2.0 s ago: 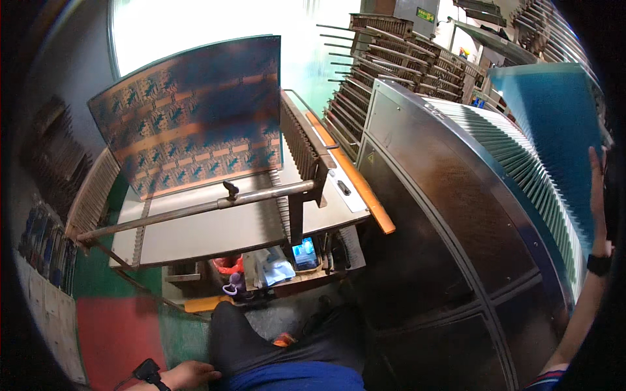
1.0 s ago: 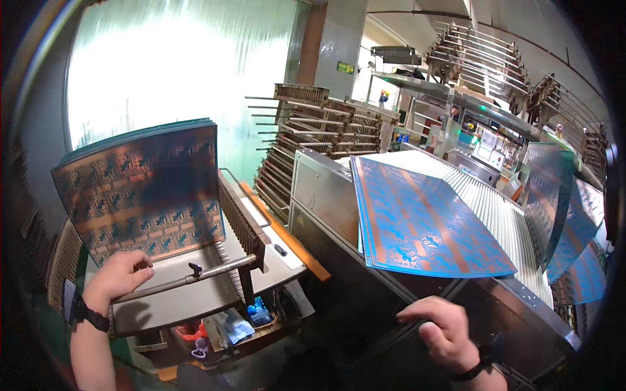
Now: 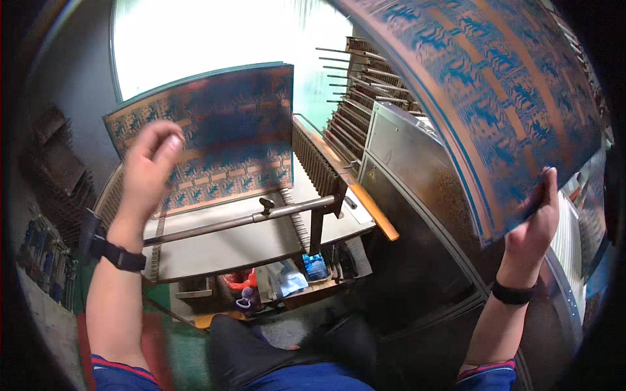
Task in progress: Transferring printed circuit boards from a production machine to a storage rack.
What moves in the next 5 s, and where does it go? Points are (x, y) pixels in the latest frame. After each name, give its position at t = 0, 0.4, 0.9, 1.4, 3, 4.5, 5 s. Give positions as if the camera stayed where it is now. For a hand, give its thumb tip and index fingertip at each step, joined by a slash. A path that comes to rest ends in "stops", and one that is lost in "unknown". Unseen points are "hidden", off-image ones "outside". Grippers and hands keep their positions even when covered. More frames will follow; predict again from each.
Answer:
bunch of blue and copper circuit boards: (494, 103) (344, 109) (275, 87) (254, 108) (211, 63) (181, 65) (186, 72)
left hand: (173, 141)/(176, 136) (108, 51)/(119, 43) (69, 102)/(89, 112) (40, 129)/(62, 111) (63, 127)/(70, 127) (96, 122)/(100, 121) (91, 127)/(95, 124)
right hand: (549, 174)/(539, 161) (546, 184)/(531, 159) (503, 69)/(474, 68) (459, 59)/(428, 69) (413, 72)/(397, 54) (301, 89)/(307, 90) (288, 99)/(297, 101)

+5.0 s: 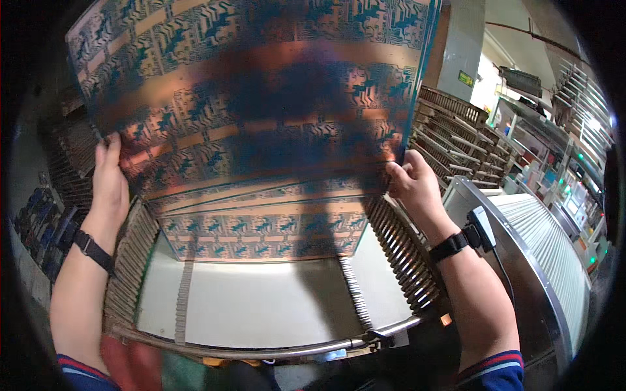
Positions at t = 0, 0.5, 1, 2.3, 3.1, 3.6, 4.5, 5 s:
bunch of blue and copper circuit boards: (259, 88) (260, 92) (270, 87) (261, 94) (287, 136) (291, 198) stops
left hand: (111, 132)/(120, 126) (131, 130)/(137, 135) (131, 125)/(139, 129) (129, 122)/(127, 131) (157, 34)/outside unknown
right hand: (388, 165)/(395, 167) (395, 173)/(401, 173) (399, 176)/(405, 175) (405, 170)/(397, 175) (467, 176)/(472, 172) unknown

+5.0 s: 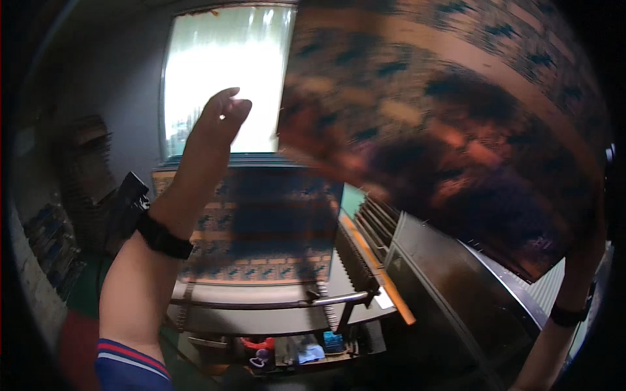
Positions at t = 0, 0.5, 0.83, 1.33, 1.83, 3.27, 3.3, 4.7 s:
bunch of blue and copper circuit boards: (445, 127) (271, 113) (260, 131) (248, 133) (248, 139) (240, 160) (239, 161) (247, 164)
left hand: (245, 102)/(238, 93) (120, 139)/(143, 134) (116, 151)/(138, 141) (111, 161)/(130, 156) (140, 160)/(159, 160) (152, 174)/(160, 177) (152, 174)/(160, 178) (144, 179)/(142, 176)
right hand: (593, 210)/(599, 183) (475, 101)/(458, 113) (442, 116)/(429, 128) (430, 115)/(413, 132) (390, 127)/(371, 145) (357, 151)/(345, 158) (356, 151)/(344, 158) (345, 154)/(337, 160)

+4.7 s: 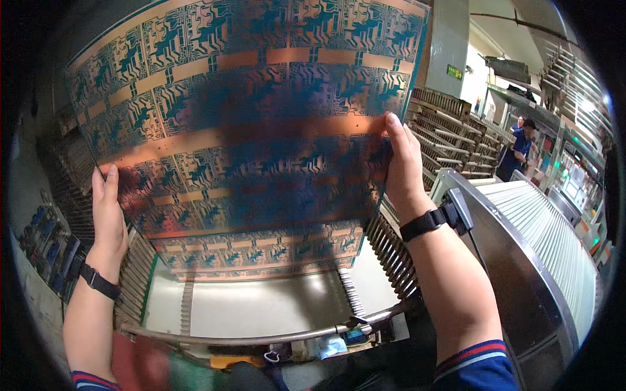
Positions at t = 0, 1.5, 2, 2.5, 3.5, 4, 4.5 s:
bunch of blue and copper circuit boards: (249, 127) hidden (271, 200) (286, 211) (301, 193) stops
right hand: (393, 116)/(377, 123) (545, 228)/(549, 219) (528, 233)/(532, 215) (523, 238)/(527, 221) unknown

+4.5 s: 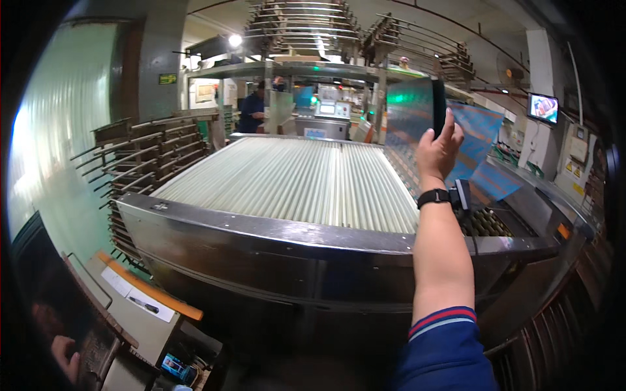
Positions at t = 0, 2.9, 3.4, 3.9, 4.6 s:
right hand: (433, 131)/(450, 111) (435, 118)/(439, 123) (444, 114)/(449, 119) (436, 88)/(442, 89) (437, 97)/(440, 100)

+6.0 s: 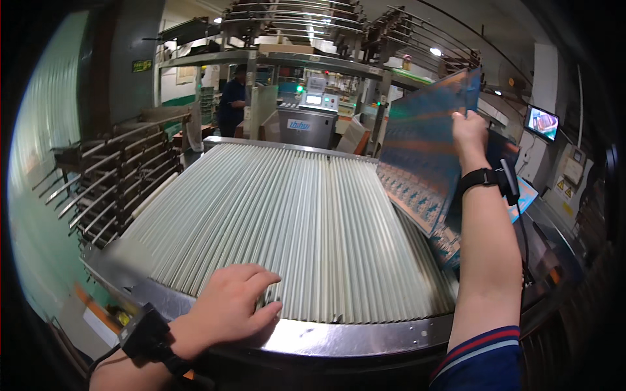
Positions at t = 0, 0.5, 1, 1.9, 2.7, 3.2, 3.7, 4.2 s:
bunch of blue and copper circuit boards: (428, 156) (435, 126) (445, 133) (424, 145) (476, 156) (396, 150) (86, 73) hidden
left hand: (276, 305)/(274, 280) (451, 215)/(433, 180) (428, 205)/(426, 175) (422, 229)/(422, 216) (466, 269)/(460, 263) (205, 122)/(180, 86) unknown
right hand: (457, 114)/(461, 120) (443, 112)/(445, 121) (452, 120)/(453, 132) (441, 158)/(446, 160) (503, 205)/(507, 202) (552, 190)/(554, 185) (428, 89)/(419, 75) (130, 95)/(129, 87)

